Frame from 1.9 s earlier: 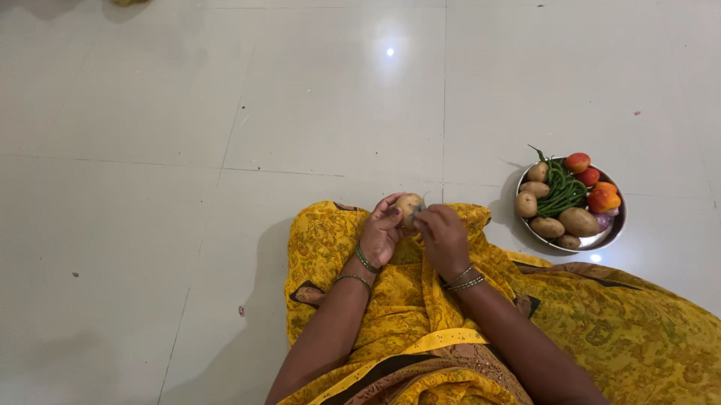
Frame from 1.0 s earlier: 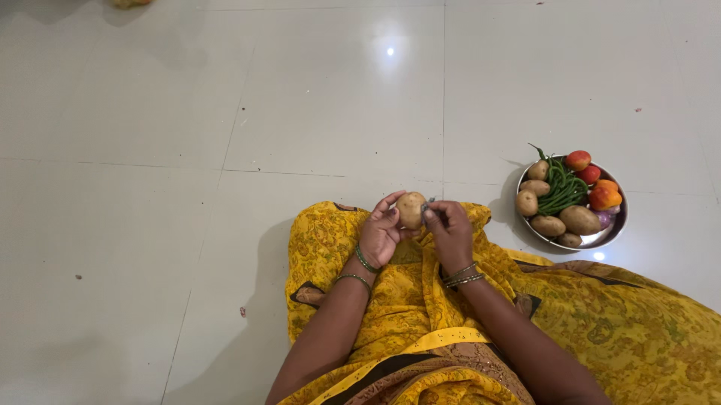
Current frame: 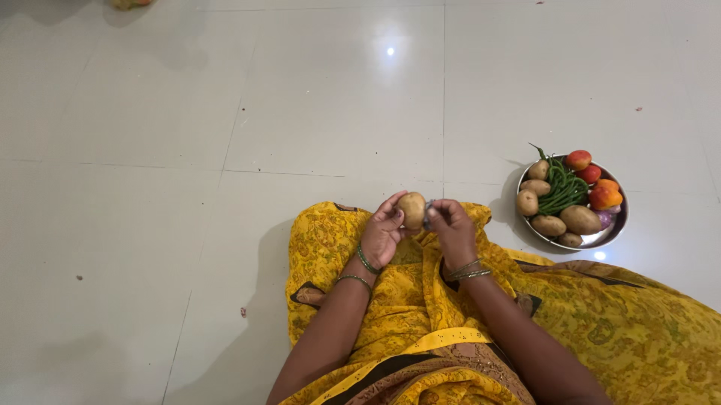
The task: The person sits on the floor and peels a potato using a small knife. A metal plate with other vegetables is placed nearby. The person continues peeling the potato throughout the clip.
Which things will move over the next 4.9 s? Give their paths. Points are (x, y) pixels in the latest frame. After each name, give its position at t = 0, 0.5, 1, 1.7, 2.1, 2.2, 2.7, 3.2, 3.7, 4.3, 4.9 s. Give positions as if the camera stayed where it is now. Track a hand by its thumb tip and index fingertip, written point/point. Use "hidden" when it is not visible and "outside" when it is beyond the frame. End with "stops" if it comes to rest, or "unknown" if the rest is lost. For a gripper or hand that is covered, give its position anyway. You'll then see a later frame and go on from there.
round brown potato: (411, 210) (417, 221) (412, 210) (421, 224) (409, 209) (409, 209) (418, 230) (407, 218) (377, 209) (382, 222) (395, 235)
small blue-grey scraper: (428, 211) (426, 203) (427, 211) (434, 200) (424, 209) (420, 210) (426, 208) (418, 213) hidden hidden (403, 232)
left hand: (405, 213)/(407, 194) (415, 226)/(416, 202) (408, 215)/(407, 197) (413, 224)/(417, 203) (405, 213)/(404, 196) (406, 213)/(405, 197) (411, 230)/(415, 212) (404, 219)/(405, 206) (377, 217)/(376, 205) (375, 218)/(376, 208) (391, 234)/(390, 220)
right hand: (430, 212)/(430, 207) (427, 213)/(429, 206) (429, 212)/(429, 208) (436, 205)/(435, 201) (423, 216)/(426, 210) (417, 220)/(421, 213) (428, 214)/(428, 208) (415, 221)/(416, 215) (380, 222)/(383, 215) (516, 191)/(522, 189) (406, 231)/(406, 226)

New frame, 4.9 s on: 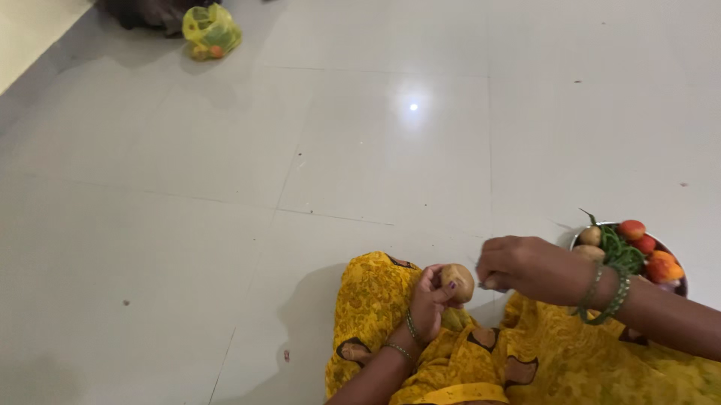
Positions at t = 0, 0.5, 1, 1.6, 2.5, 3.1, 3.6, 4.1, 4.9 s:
round brown potato: (456, 282) (444, 273) (437, 275) (438, 274) (423, 264) (430, 266) (444, 278) (423, 266) (423, 270)
small blue-grey scraper: (482, 282) (435, 214) (425, 259) (435, 252) (433, 261) (435, 246) (438, 249) (430, 262) (428, 262)
left hand: (454, 281)/(449, 267) (439, 278)/(434, 255) (428, 277)/(421, 252) (427, 280)/(424, 255) (423, 275)/(415, 254) (425, 274)/(418, 246) (429, 284)/(428, 254) (418, 273)/(417, 247) (425, 280)/(427, 254)
right hand: (486, 281)/(485, 277) (439, 220)/(436, 223) (439, 263)/(431, 258) (442, 263)/(439, 256) (440, 277)/(440, 272) (446, 254)/(440, 245) (448, 251)/(442, 246) (441, 279)/(435, 266) (438, 279)/(433, 267)

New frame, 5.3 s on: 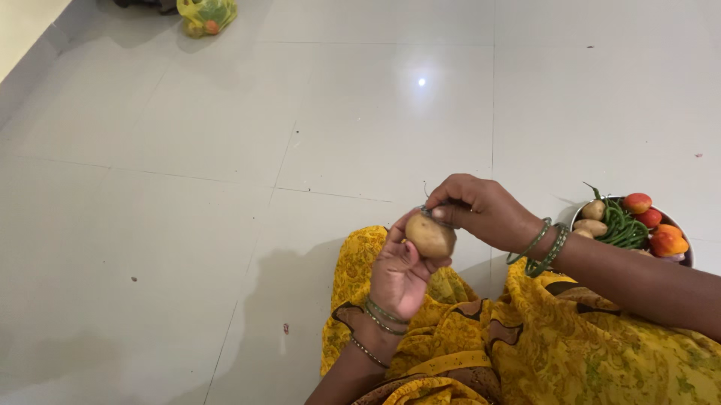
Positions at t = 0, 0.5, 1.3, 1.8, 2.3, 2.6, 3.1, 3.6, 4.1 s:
round brown potato: (429, 235) (434, 242) (425, 236) (427, 233) (445, 252) (433, 239) (432, 242) (428, 233) (437, 245)
small blue-grey scraper: (428, 210) (422, 225) (424, 229) (437, 213) (437, 228) (436, 213) (430, 229) (438, 220) (435, 222)
left hand: (410, 241)/(418, 212) (425, 243)/(426, 215) (418, 243)/(417, 218) (409, 240)/(416, 213) (428, 253)/(432, 224) (418, 243)/(420, 218) (423, 247)/(420, 220) (414, 240)/(416, 216) (423, 250)/(431, 225)
right hand: (436, 216)/(431, 207) (432, 232)/(425, 223) (436, 246)/(434, 237) (441, 224)/(438, 214) (437, 234)/(431, 223) (442, 223)/(438, 213) (438, 238)/(433, 226) (439, 232)/(435, 221) (435, 235)/(429, 222)

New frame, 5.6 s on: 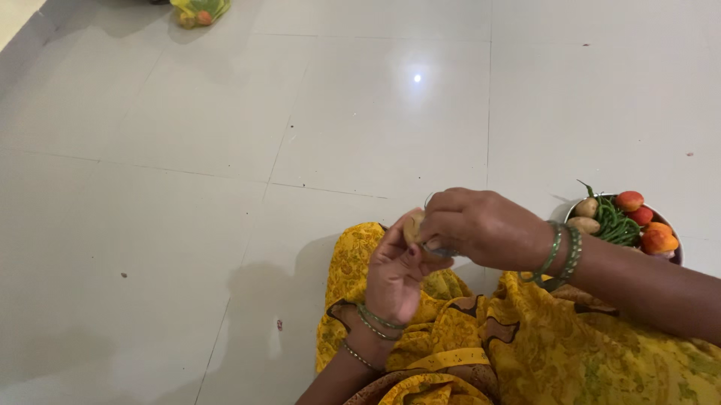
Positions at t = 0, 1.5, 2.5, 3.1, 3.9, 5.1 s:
round brown potato: (418, 232) (402, 230) (412, 241) (422, 245) (417, 237) (418, 243)
small blue-grey scraper: (440, 250) (417, 212) (412, 217) (425, 224) (431, 219) (419, 224)
left hand: (414, 242)/(418, 212) (400, 241)/(403, 219) (405, 247)/(404, 220) (408, 252)/(413, 224) (405, 248)/(405, 218) (417, 249)/(410, 223)
right hand: (428, 242)/(428, 234) (430, 254)/(406, 241) (428, 248)/(415, 235) (443, 238)/(424, 224) (442, 233)/(428, 223) (430, 246)/(423, 239)

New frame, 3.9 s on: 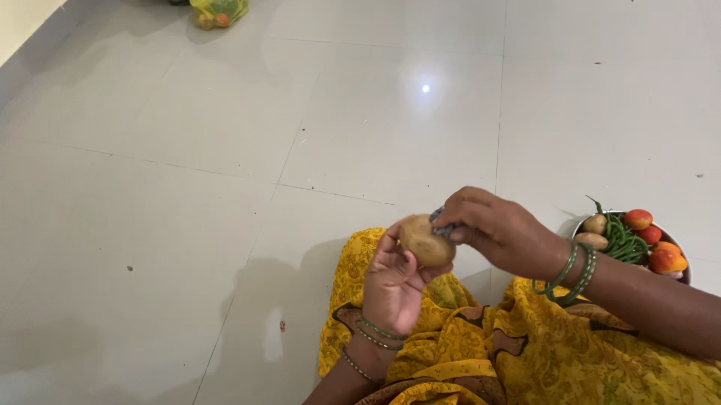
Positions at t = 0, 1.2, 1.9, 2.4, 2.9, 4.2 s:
round brown potato: (426, 241) (427, 247) (421, 242) (432, 246) (434, 248) (444, 253)
left hand: (414, 251)/(414, 221) (425, 253)/(419, 227) (412, 244)/(413, 216) (413, 249)/(420, 222) (422, 255)/(430, 226) (426, 254)/(440, 225)
right hand: (451, 238)/(438, 227) (438, 251)/(431, 243) (441, 247)/(434, 230) (447, 236)/(438, 226) (440, 247)/(436, 233) (458, 232)/(451, 221)

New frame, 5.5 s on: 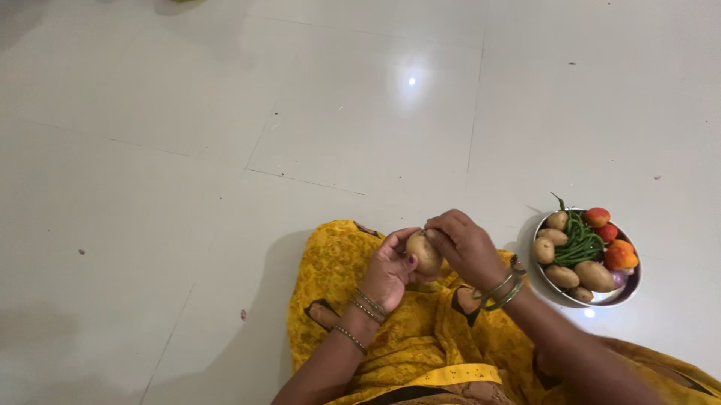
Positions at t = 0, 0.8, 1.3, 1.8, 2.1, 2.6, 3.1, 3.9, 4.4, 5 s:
round brown potato: (424, 252) (435, 240) (434, 239) (436, 238) (431, 232) (439, 245) (432, 236) (432, 236) (438, 249) (429, 232)
small blue-grey scraper: (426, 231) (450, 226) (447, 223) (452, 228) (446, 228) (453, 226) (450, 227) stops
left hand: (417, 252)/(418, 231) (431, 242)/(432, 223) (435, 245)/(437, 224) (431, 237)/(433, 223) (430, 237)/(431, 221) (433, 244)/(436, 227) (429, 236)/(432, 221) (430, 235)/(429, 222) (436, 247)/(438, 229) (430, 236)/(430, 223)
right hand: (431, 234)/(431, 227) (451, 227)/(450, 225) (442, 236)/(444, 228) (454, 230)/(454, 228) (441, 240)/(444, 232) (457, 229)/(453, 229) (445, 238)/(449, 230) (449, 237)/(449, 231) (451, 233)/(451, 229) (442, 243)/(445, 233)

